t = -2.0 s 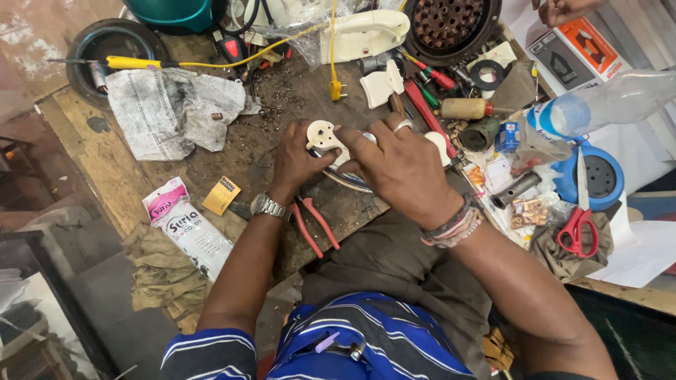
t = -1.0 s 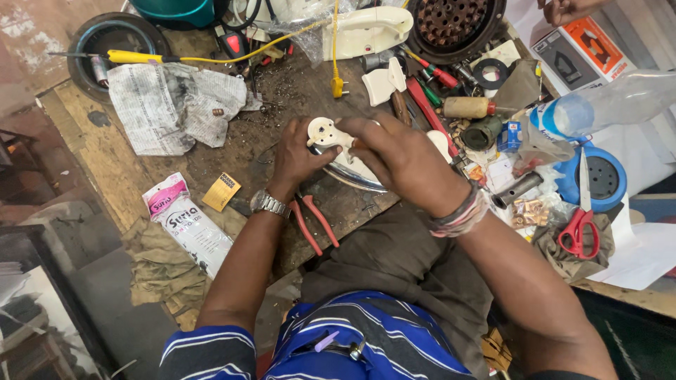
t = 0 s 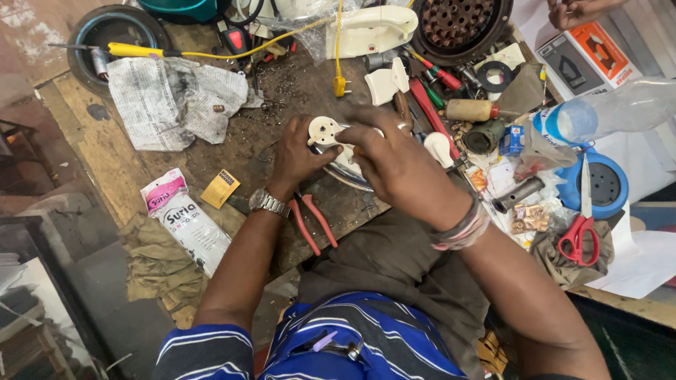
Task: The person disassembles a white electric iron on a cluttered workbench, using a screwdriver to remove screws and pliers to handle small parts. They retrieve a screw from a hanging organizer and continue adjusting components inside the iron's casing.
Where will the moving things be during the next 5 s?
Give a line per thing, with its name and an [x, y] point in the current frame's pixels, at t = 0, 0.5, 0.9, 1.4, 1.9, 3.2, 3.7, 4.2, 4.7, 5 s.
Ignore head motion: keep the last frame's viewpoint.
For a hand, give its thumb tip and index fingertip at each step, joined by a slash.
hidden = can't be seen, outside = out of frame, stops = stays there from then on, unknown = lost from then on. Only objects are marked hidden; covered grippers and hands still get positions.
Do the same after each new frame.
left hand: [339, 149]/[320, 120] [338, 149]/[321, 121] [339, 149]/[323, 118] [340, 151]/[323, 117] [342, 148]/[321, 110] [357, 154]/[361, 144] [362, 151]/[362, 142] [355, 151]/[348, 146] [357, 158]/[356, 150] [361, 156]/[359, 147]
right hand: [359, 161]/[350, 137] [361, 156]/[340, 129] [359, 154]/[338, 118] [354, 128]/[347, 139] [356, 153]/[340, 142] [364, 149]/[350, 139] [365, 153]/[338, 117] [374, 134]/[371, 110] [353, 152]/[342, 140] [358, 137]/[360, 116]

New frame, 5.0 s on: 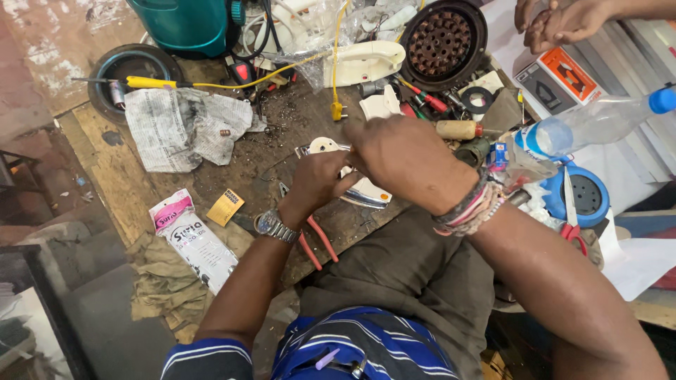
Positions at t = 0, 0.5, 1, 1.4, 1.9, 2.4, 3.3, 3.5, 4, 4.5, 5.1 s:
amber-handled screwdriver: [368, 167] [381, 172] [522, 179] [488, 160] [446, 159] [446, 157] [446, 158] [447, 157] [503, 137] [398, 164] [402, 163]
left hand: [359, 175]/[357, 166] [320, 166]/[325, 169] [287, 169]/[316, 183] [283, 169]/[318, 182] [281, 168]/[315, 181] [286, 162]/[316, 181] [294, 164]/[310, 188] [295, 163]/[312, 182] [293, 160]/[313, 186] stops
right hand: [356, 155]/[356, 136] [405, 187]/[386, 168] [560, 207]/[574, 199] [506, 183]/[518, 175] [451, 178]/[457, 164] [346, 186]/[349, 173] [454, 181]/[468, 161] [455, 181]/[463, 160] [526, 146]/[564, 123] [410, 166]/[429, 129] [420, 165]/[432, 142]

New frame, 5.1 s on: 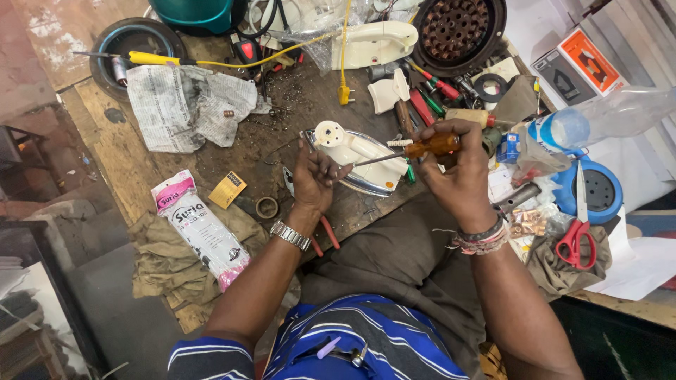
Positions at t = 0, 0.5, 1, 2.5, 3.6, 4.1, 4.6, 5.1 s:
amber-handled screwdriver: [409, 151] [381, 157] [369, 152] [391, 160] [447, 129] stops
small silver screw: hidden hidden hidden hidden hidden hidden [423, 241] [452, 230]
left hand: [297, 141]/[320, 170] [296, 141]/[319, 171] [295, 137]/[318, 167] [293, 151]/[315, 180] [320, 214]/[316, 201] [314, 211]/[311, 209] [419, 245]/[423, 238] [447, 235]/[449, 231]
right hand: [428, 154]/[441, 130] [387, 175]/[397, 150] [369, 137]/[374, 116] [402, 175]/[404, 161] [465, 164]/[463, 151] [402, 223]/[400, 209] [578, 352]/[596, 353] outside

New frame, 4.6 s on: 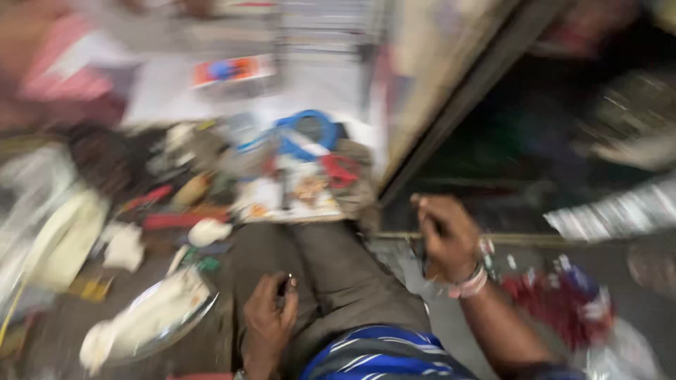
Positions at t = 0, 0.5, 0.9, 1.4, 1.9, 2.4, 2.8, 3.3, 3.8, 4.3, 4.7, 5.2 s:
small silver screw: [289, 278] [308, 237] [312, 232] [312, 232] [311, 231] [311, 232] [311, 234] [313, 233] [314, 233] [312, 232] [312, 233] [346, 245]
left hand: [292, 283]/[287, 277] [310, 242]/[307, 239] [312, 238]/[309, 234] [312, 238]/[310, 237] [310, 236]/[307, 236] [310, 238]/[307, 237] [311, 239]/[308, 239] [313, 240]/[309, 238] [312, 238]/[309, 236] [312, 239]/[309, 237] [312, 239]/[309, 237] [343, 250]/[342, 243]
right hand: [425, 212]/[425, 203] [599, 192]/[621, 189] [599, 168]/[614, 163] [516, 182]/[536, 160] [594, 153]/[600, 155] [574, 164]/[579, 139] [586, 141]/[599, 144] [604, 143]/[617, 145] [591, 138]/[604, 140] [609, 146]/[615, 146] [608, 144]/[614, 150] [604, 173]/[624, 174]

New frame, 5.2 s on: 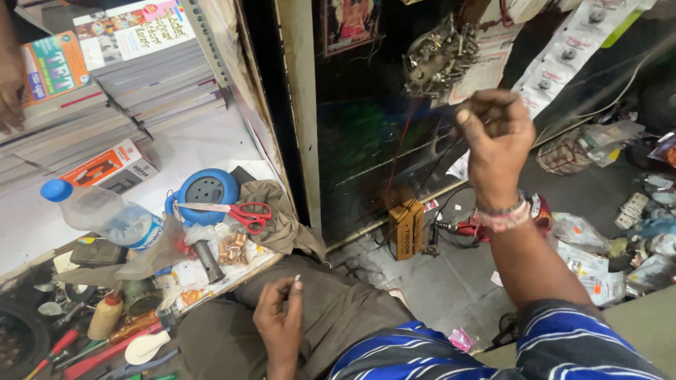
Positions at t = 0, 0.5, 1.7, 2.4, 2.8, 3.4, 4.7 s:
small silver screw: [298, 278] [348, 240] [351, 246] [348, 252] [346, 256] [303, 265] [301, 266]
left hand: [298, 284]/[293, 278] [345, 248]/[344, 241] [353, 251]/[354, 243] [340, 260]/[341, 247] [340, 264]/[339, 245] [302, 271]/[303, 264] [299, 271]/[300, 265]
right hand: [459, 115]/[473, 109] [364, 233]/[355, 230] [362, 242]/[354, 238] [353, 260]/[345, 247] [355, 260]/[347, 247] [457, 115]/[460, 107] [474, 74]/[483, 57]

